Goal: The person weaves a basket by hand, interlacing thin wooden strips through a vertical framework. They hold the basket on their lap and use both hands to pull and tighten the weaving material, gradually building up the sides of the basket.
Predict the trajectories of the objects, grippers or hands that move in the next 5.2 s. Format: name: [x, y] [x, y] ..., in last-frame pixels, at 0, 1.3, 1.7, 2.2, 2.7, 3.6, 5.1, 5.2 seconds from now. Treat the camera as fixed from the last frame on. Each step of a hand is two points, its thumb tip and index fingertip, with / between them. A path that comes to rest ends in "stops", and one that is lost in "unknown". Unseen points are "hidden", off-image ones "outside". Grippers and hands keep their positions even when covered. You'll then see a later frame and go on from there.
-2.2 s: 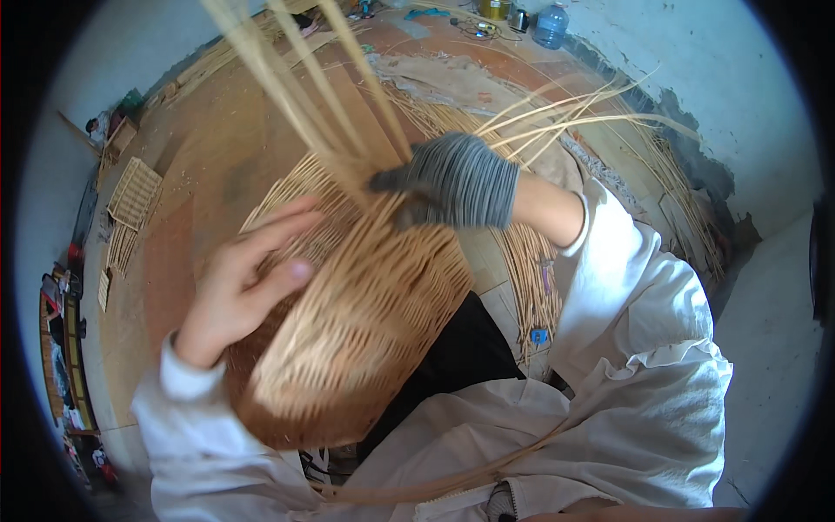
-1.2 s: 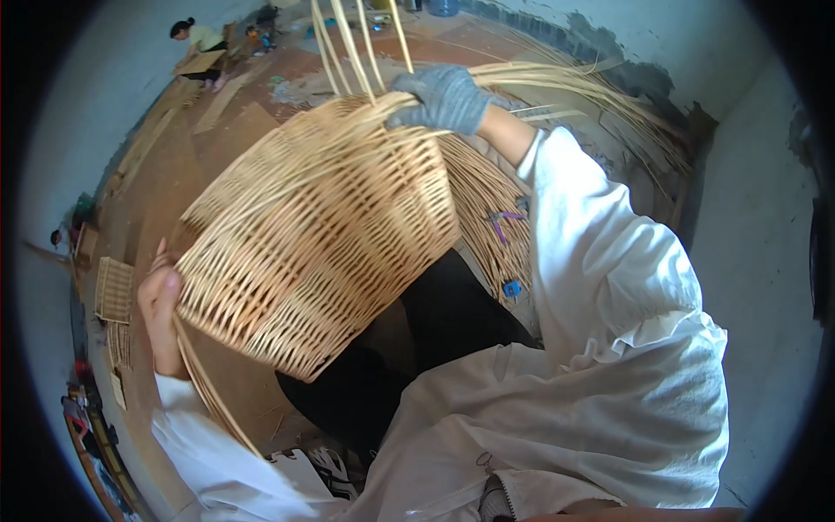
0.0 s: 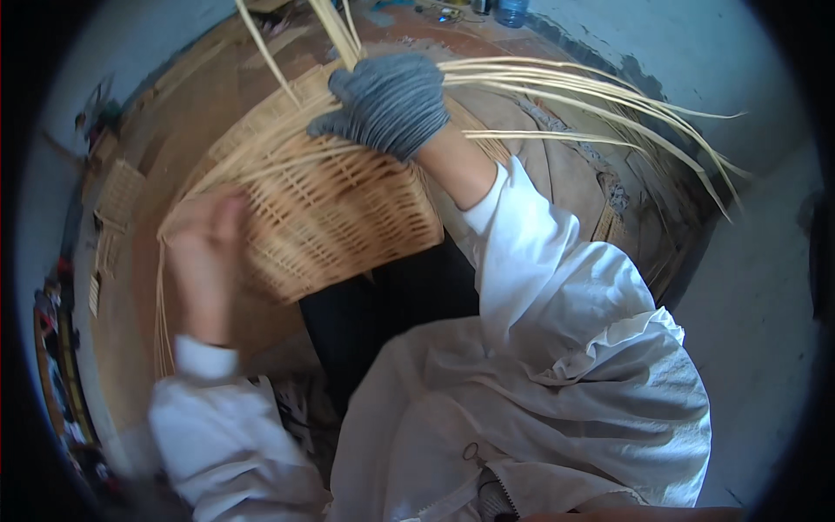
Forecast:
unfinished wicker basket: [320, 196] [288, 183] [291, 190] [305, 182] [313, 184] [288, 192] [243, 225] [249, 219]
left hand: [236, 203]/[231, 186] [304, 214]/[301, 211] [314, 228]/[309, 222] [312, 222]/[312, 213] [316, 223]/[312, 219] [326, 233]/[321, 226] [350, 175]/[346, 140] [349, 185]/[348, 152]
right hand: [320, 132]/[356, 94] [295, 123]/[333, 88] [299, 126]/[337, 95] [311, 135]/[342, 101] [310, 145]/[340, 108] [302, 155]/[327, 113] [374, 142]/[367, 124] [371, 144]/[370, 146]

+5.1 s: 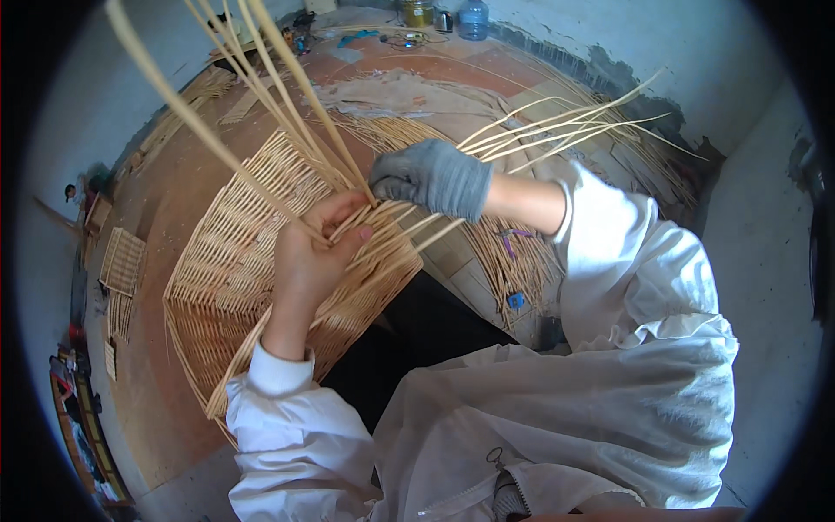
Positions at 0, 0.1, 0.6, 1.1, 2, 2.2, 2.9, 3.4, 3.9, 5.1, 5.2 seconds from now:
unfinished wicker basket: [280, 281] [285, 275] [275, 261] [282, 262] [282, 252] [276, 254] [244, 253] [238, 274] [234, 283] [242, 266] [245, 269]
left hand: [367, 230]/[359, 199] [367, 239]/[362, 210] [317, 255]/[316, 231] [311, 239]/[304, 235] [304, 222]/[297, 218] [302, 219]/[296, 218] [312, 229]/[306, 226] [332, 242]/[318, 243] [341, 231]/[325, 242] [263, 277]/[257, 211] [254, 290]/[253, 231]
right hand: [383, 199]/[374, 183] [380, 201]/[379, 201] [341, 221]/[337, 216] [328, 225]/[322, 222] [387, 192]/[374, 179] [380, 241]/[356, 231] [306, 203]/[304, 188] [293, 198]/[290, 193] [304, 84]/[293, 73] [288, 263]/[273, 215] [288, 257]/[274, 212]

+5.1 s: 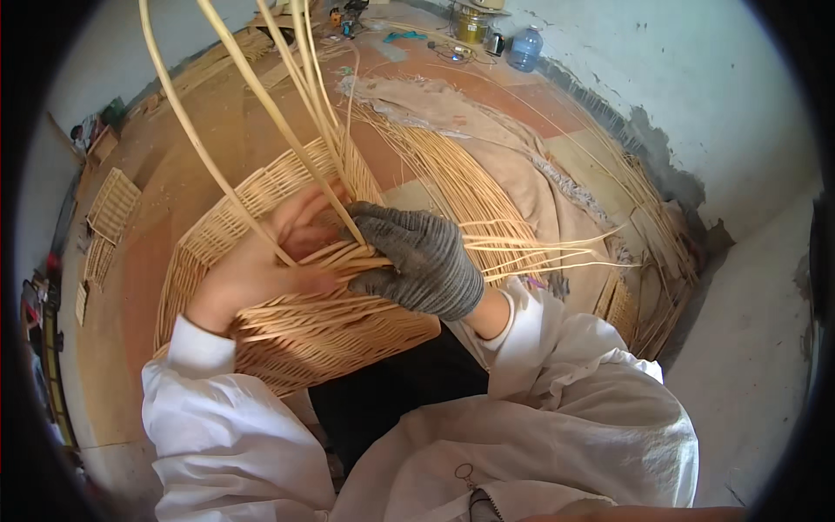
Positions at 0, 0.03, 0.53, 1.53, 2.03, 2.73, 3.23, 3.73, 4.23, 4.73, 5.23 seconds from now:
unfinished wicker basket: [300, 274] [302, 279] [325, 288] [345, 276] [341, 280] [353, 274] [325, 277] [293, 289] [295, 280] [295, 282] [294, 270]
left hand: [330, 296]/[327, 207] [310, 307]/[315, 229] [196, 308]/[189, 305] [353, 202]/[369, 187] [290, 31]/outside [339, 231]/[324, 202] [335, 204]/[329, 213] [402, 228]/[357, 208] [421, 317]/[366, 288] [393, 324]/[344, 300] [377, 330]/[328, 318]
right hand: [364, 284]/[359, 221] [365, 277]/[360, 217] [358, 187]/[360, 142] [369, 212]/[363, 165] [357, 251]/[360, 189] [386, 182]/[370, 176] [393, 172]/[380, 175] [411, 198]/[410, 185] [395, 214]/[405, 206] [323, 162]/[333, 156] [286, 134]/[288, 157]

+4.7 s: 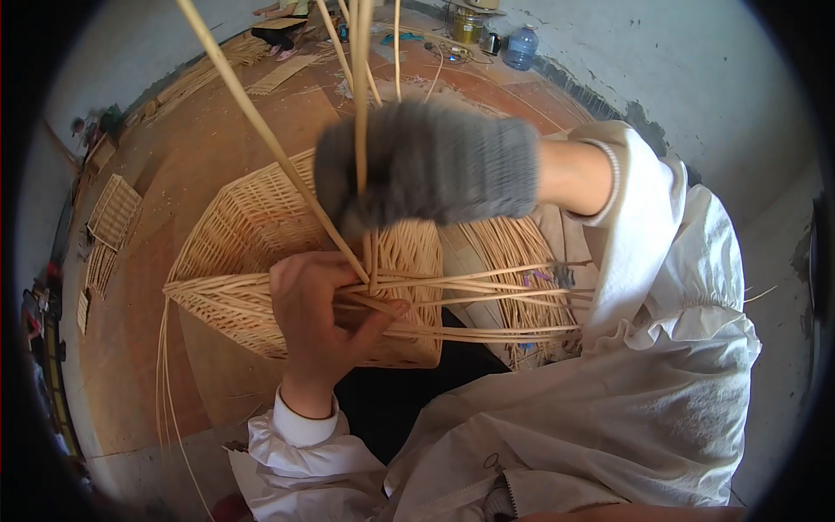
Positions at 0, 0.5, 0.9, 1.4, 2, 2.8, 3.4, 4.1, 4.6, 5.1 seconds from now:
unfinished wicker basket: [307, 261] [306, 250] [310, 262] [310, 255] [290, 264] [302, 264] [328, 259] [328, 246] [314, 275] [307, 304]
left hand: [400, 306]/[352, 283] [385, 314]/[337, 304] [396, 332]/[337, 316] [379, 336]/[331, 329] [366, 331]/[315, 324] [361, 339]/[313, 327] [366, 352]/[320, 326] [357, 330]/[310, 300] [362, 268]/[320, 241] [364, 299]/[324, 271]
right hand: [339, 137]/[343, 138] [305, 114]/[304, 138] [307, 154]/[311, 147] [342, 107]/[334, 95] [318, 167]/[314, 120] [340, 234]/[330, 216] [369, 217]/[373, 206] [365, 175]/[365, 117] [440, 251]/[443, 232] [397, 213]/[374, 211]

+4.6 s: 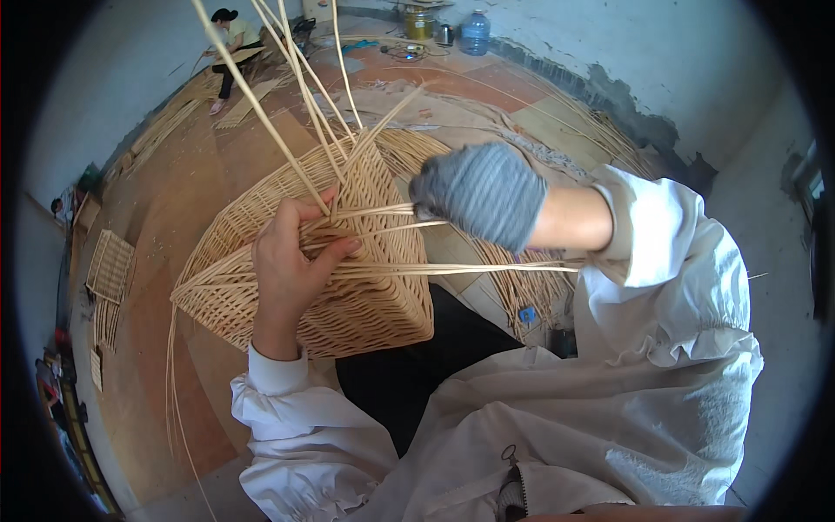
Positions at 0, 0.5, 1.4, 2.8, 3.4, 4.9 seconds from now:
unfinished wicker basket: [313, 254] [309, 277] [321, 237] [323, 253] [330, 298] [322, 291]
left hand: [357, 241]/[315, 221] [363, 269]/[322, 247] [341, 315]/[300, 292] [358, 294]/[332, 272] [467, 263]/[437, 244] [307, 300]/[310, 281]
right hand: [427, 214]/[427, 197] [379, 176]/[359, 178] [389, 161]/[388, 146] [389, 190]/[355, 158] [479, 158]/[465, 167] [362, 312]/[325, 281]

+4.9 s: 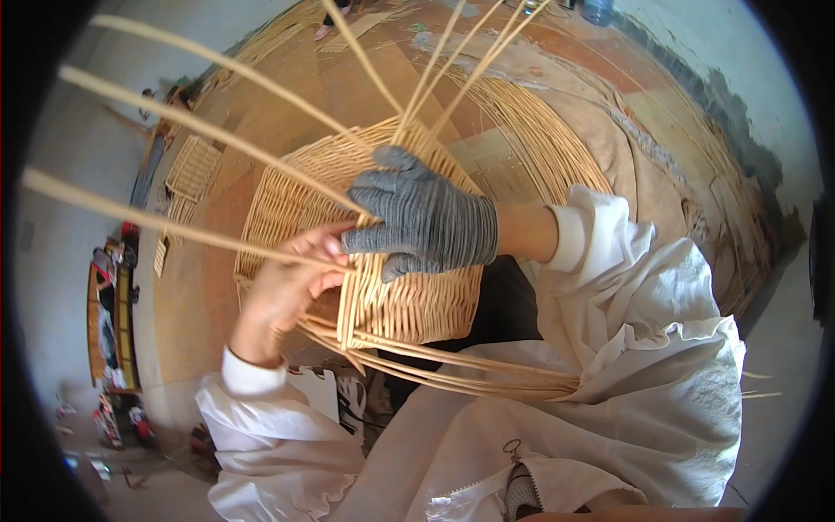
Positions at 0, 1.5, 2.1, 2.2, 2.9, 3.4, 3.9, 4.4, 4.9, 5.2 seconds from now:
unfinished wicker basket: [359, 241] [371, 222] [357, 231] [358, 228] [352, 225] [362, 214] [357, 211] [331, 187] [349, 211] [339, 224]
left hand: [342, 248]/[353, 229] [364, 361]/[360, 237] [376, 353]/[369, 244] [377, 353]/[368, 245] [335, 263]/[332, 203] [373, 189]/[368, 198] [382, 181]/[379, 190] [371, 185]/[370, 193] [360, 196]/[370, 194] [271, 254]/[282, 263]
right hand: [391, 269]/[365, 234] [411, 231]/[389, 183] [491, 328]/[488, 291] [473, 301]/[472, 267] [397, 167]/[384, 161] [444, 67]/[442, 55] [423, 47]/[424, 28] [241, 89]/[204, 21] [404, 188]/[374, 141] [448, 221]/[436, 160]

